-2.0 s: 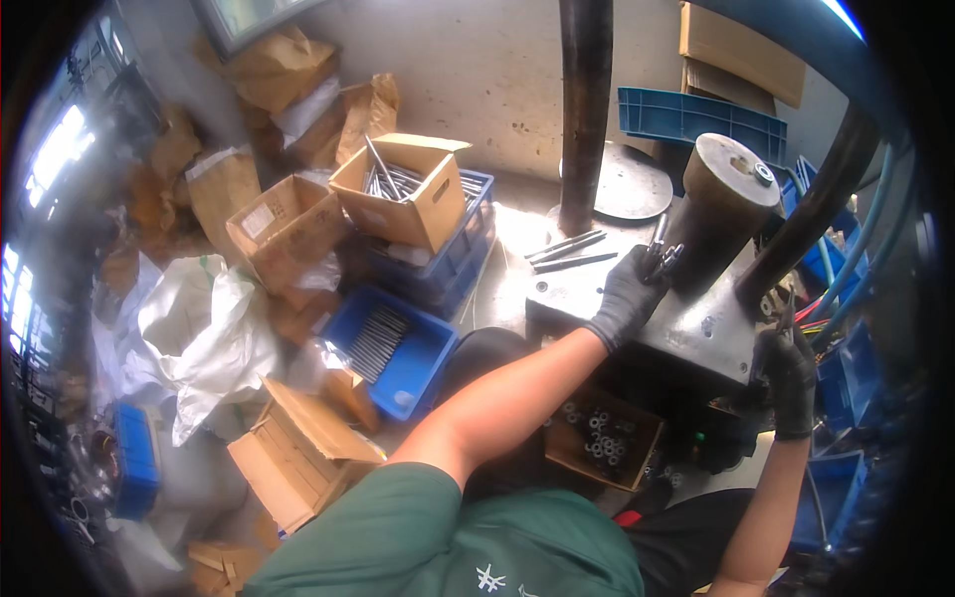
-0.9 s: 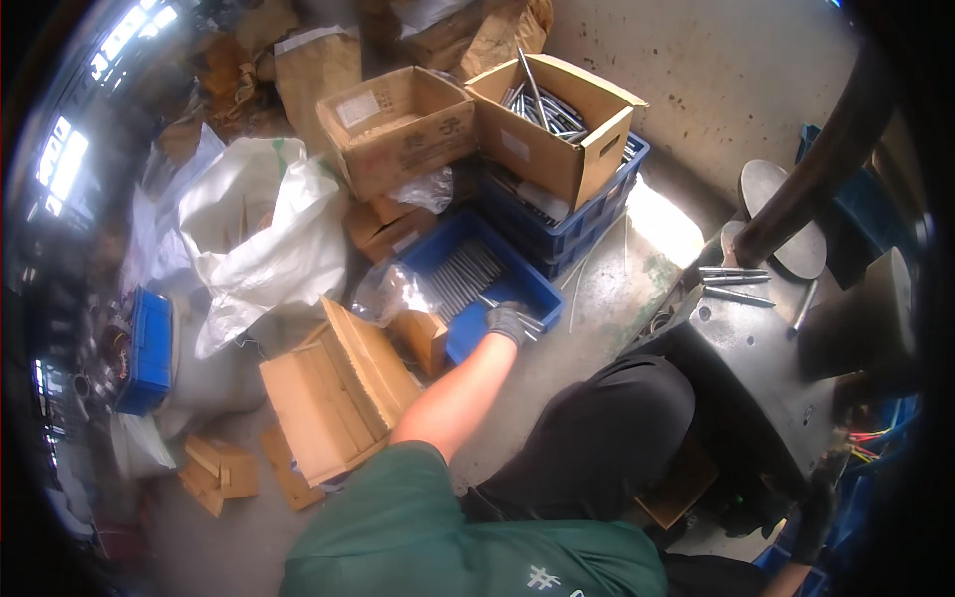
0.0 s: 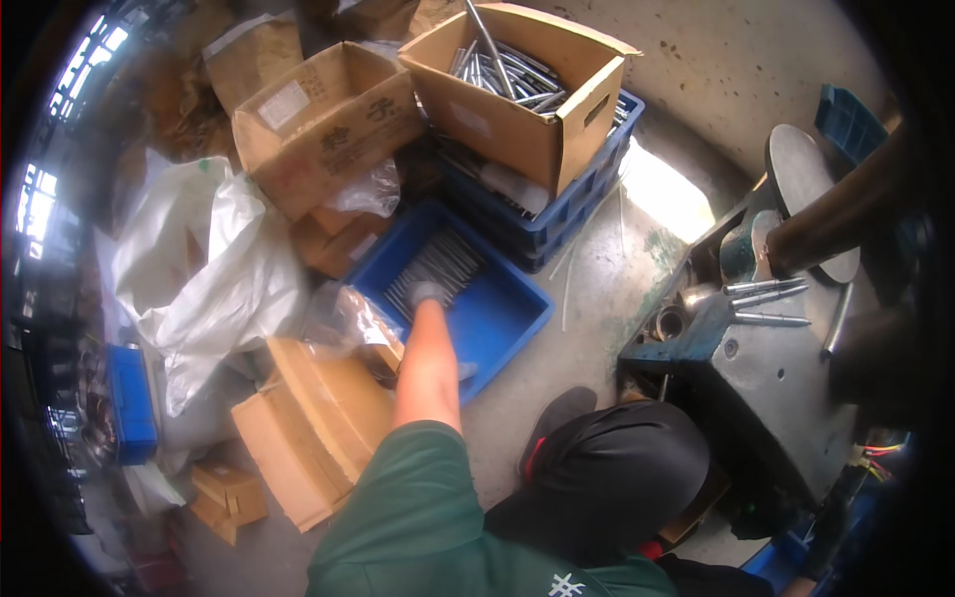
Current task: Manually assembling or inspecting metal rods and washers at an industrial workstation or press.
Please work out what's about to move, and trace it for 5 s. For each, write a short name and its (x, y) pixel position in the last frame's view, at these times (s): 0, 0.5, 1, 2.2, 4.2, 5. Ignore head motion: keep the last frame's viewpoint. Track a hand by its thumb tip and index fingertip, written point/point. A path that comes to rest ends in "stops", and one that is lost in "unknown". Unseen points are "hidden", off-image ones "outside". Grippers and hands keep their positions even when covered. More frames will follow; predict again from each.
small bunch of steel rods: (768, 300) (768, 300) (768, 300) (768, 300) (393, 290) (405, 298)
left hand: (434, 284)/(430, 287) (450, 298)/(413, 272) (448, 303)/(419, 275) (639, 272)/(645, 235) (408, 295)/(401, 286) (427, 311)/(412, 297)
right hand: (837, 500)/(838, 486) (834, 493)/(835, 486) (837, 492)/(834, 484) (835, 492)/(836, 476) (836, 477)/(832, 461) (838, 481)/(842, 464)

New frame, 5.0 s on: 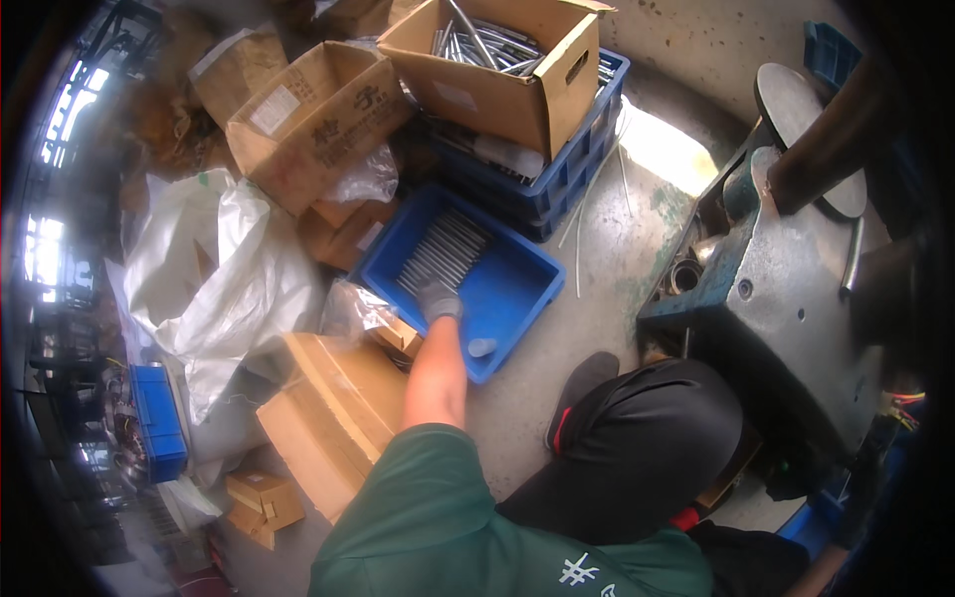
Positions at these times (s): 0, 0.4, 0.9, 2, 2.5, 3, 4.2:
circlip pliers: hidden hidden (885, 438) (863, 400) stops
left hand: (452, 292)/(435, 280) (458, 296)/(434, 275) (436, 288)/(425, 279) (808, 273)/(808, 265) (804, 248)/(792, 242) (790, 235)/(776, 228) (793, 251)/(778, 234)
right hand: (872, 443)/(874, 425) (862, 448)/(867, 431) (877, 469)/(886, 422) (774, 578)/(787, 570) (628, 569)/(627, 568) (660, 558)/(664, 555) (627, 550)/(633, 549)

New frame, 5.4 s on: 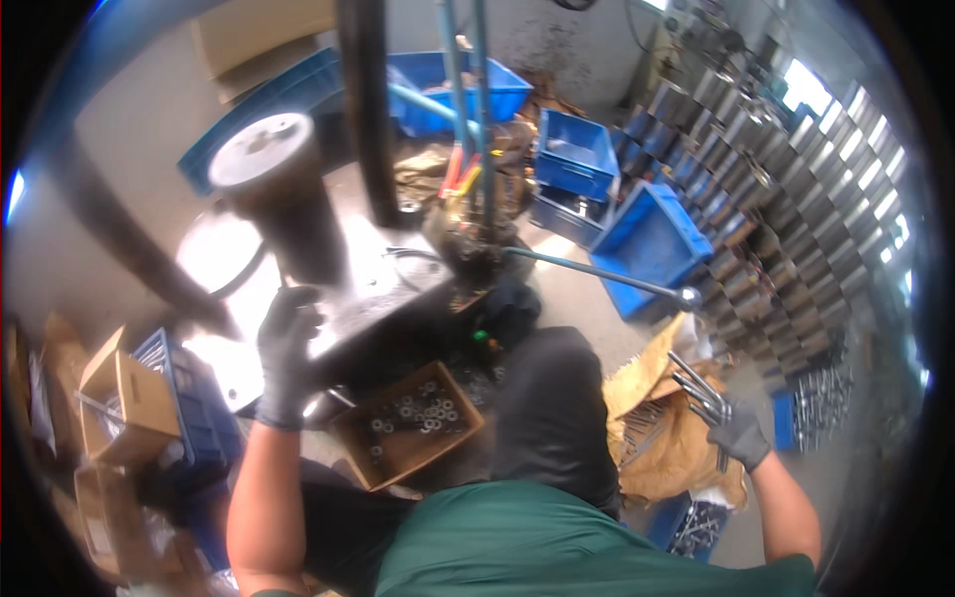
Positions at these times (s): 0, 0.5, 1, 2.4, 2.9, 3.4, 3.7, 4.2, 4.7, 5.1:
bundle of steel rods: (704, 397) (296, 290) (264, 246) (282, 299) (288, 308) stops
circlip pliers: (409, 264) (409, 264) (409, 264) (409, 264) (409, 264) (409, 264) (395, 252) (397, 230) (448, 219) (462, 223)
steel rod: hidden hidden hidden hidden hidden hidden hidden (244, 314) (384, 276) (363, 274)
left hand: (327, 312)/(330, 295) (346, 335)/(294, 232) (299, 253)/(248, 207) (272, 288)/(265, 277) (276, 290)/(269, 277) (278, 311)/(254, 300) (265, 317)/(248, 303) (246, 307)/(247, 290) (383, 286)/(381, 279) (363, 281)/(364, 278)
right hand: (708, 438)/(710, 414) (365, 323)/(339, 294) (295, 278)/(284, 256) (286, 296)/(291, 292) (319, 274)/(320, 270) (420, 245)/(419, 232) (409, 258)/(409, 251) (403, 242)/(407, 234) (471, 194)/(448, 213) (464, 213)/(449, 225)

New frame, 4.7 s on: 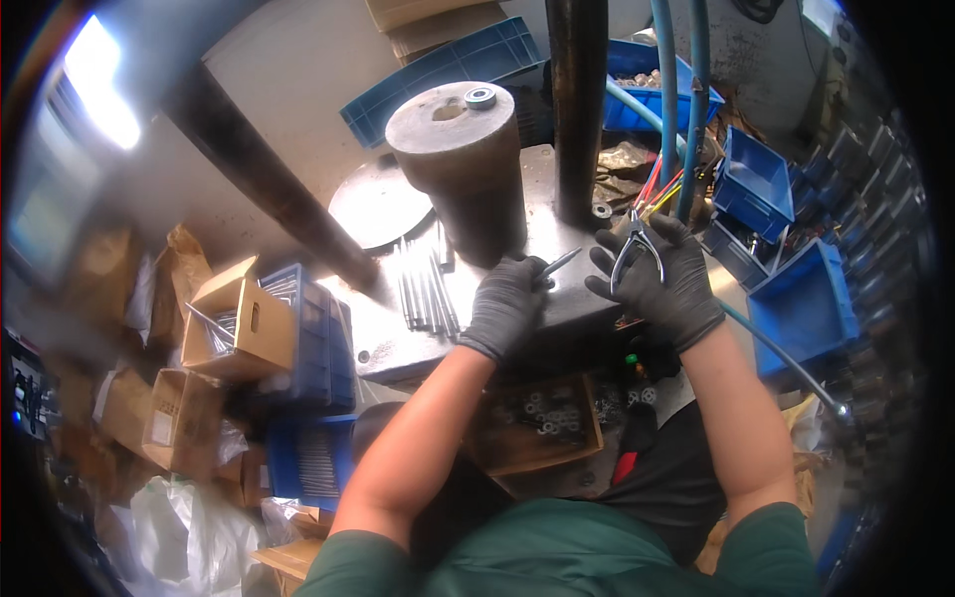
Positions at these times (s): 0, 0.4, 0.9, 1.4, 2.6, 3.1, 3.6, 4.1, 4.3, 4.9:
circlip pliers: (636, 239) (657, 244) (639, 247) (575, 292) (607, 278) (592, 300) (578, 315) (561, 326) stops
steel rod: (545, 273) (522, 265) (511, 266) (502, 287) (529, 288) (541, 292) (532, 307) (534, 305) (533, 303) (526, 291)
left hand: (541, 283)/(541, 275) (520, 272)/(521, 269) (528, 277)/(524, 273) (521, 285)/(515, 281) (529, 303)/(528, 281) (541, 301)/(543, 281) (527, 297)/(544, 285) (523, 307)/(543, 282) (524, 299)/(544, 273) (510, 282)/(538, 263)
right hand: (660, 213)/(630, 226) (648, 232)/(627, 237) (628, 271)/(610, 252) (610, 310)/(580, 277) (625, 307)/(608, 265) (614, 332)/(589, 297) (610, 339)/(580, 307) (595, 347)/(566, 316) (600, 342)/(571, 305) (591, 350)/(564, 307)

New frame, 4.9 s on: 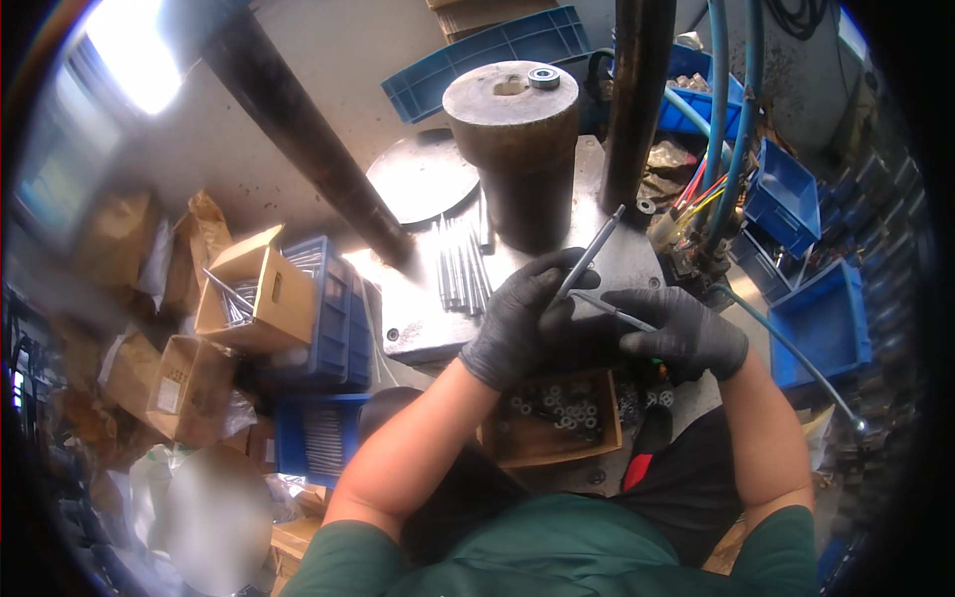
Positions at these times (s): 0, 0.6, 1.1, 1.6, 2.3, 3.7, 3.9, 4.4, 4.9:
circlip pliers: (613, 310) (613, 295) (610, 288) (618, 281) (633, 270) (613, 290) (640, 260) (658, 269) (659, 280)
steel rod: (571, 279) (541, 266) (538, 248) (535, 257) (575, 281) (538, 264) (556, 267) (560, 280) (569, 286)
left hand: (559, 268)/(583, 252) (513, 276)/(552, 242) (543, 277)/(545, 235) (542, 286)/(551, 251) (593, 300)/(596, 296) (557, 275)/(558, 272) (551, 268)/(560, 256) (557, 285)/(559, 261) (554, 293)/(563, 270)
right hand: (631, 344)/(607, 299) (633, 303)/(619, 278) (621, 291)/(614, 271) (631, 311)/(631, 307) (607, 301)/(610, 288) (642, 304)/(615, 273) (648, 284)/(643, 250) (667, 289)/(659, 255) (665, 306)/(655, 270)

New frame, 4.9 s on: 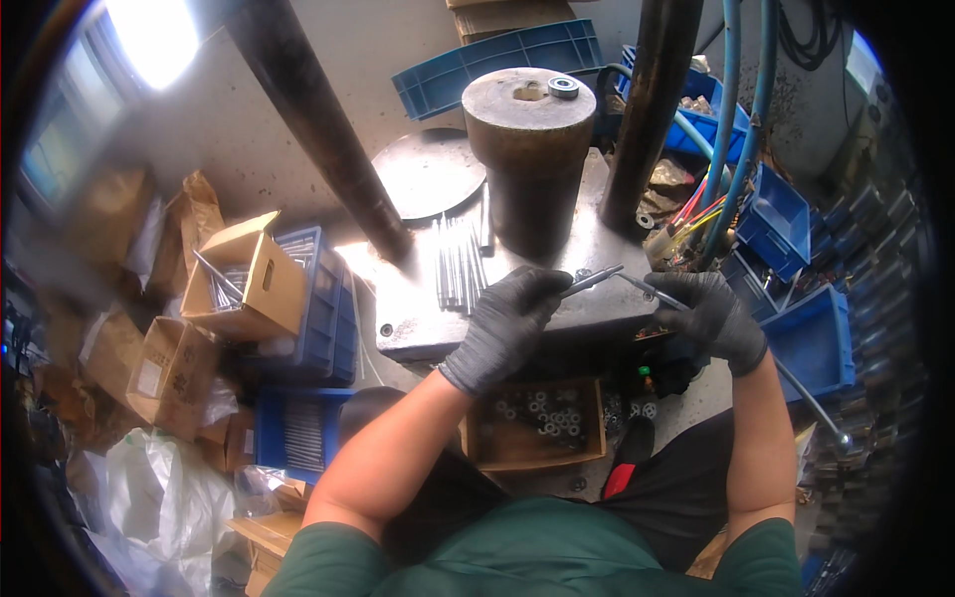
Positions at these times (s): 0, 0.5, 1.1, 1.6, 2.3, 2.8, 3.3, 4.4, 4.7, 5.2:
circlip pliers: (655, 293) (634, 310) (622, 321) (609, 325) (612, 267) (622, 265) (597, 268) (609, 284) (613, 289) (646, 284)
steel rod: (567, 293) (573, 304) (576, 311) (558, 302) (408, 254) (411, 251) (414, 246) (397, 269) (392, 277) (392, 277)
steel rod: hidden hidden hidden hidden hidden hidden hidden (419, 226) (496, 283) (518, 275)
left hand: (552, 299)/(561, 277) (570, 297)/(574, 286) (575, 302)/(587, 311) (551, 283)/(570, 286) (403, 278)/(407, 254) (434, 270)/(421, 256) (429, 267)/(423, 253) (410, 241)/(402, 218) (490, 273)/(494, 256) (515, 257)/(511, 229)
right hand: (659, 318)/(651, 282) (647, 333)/(632, 299) (641, 342)/(621, 309) (622, 356)/(601, 323) (619, 306)/(611, 286) (615, 293)/(613, 278) (609, 286)/(602, 275) (591, 323)/(588, 319) (613, 302)/(615, 299) (623, 306)/(625, 297)

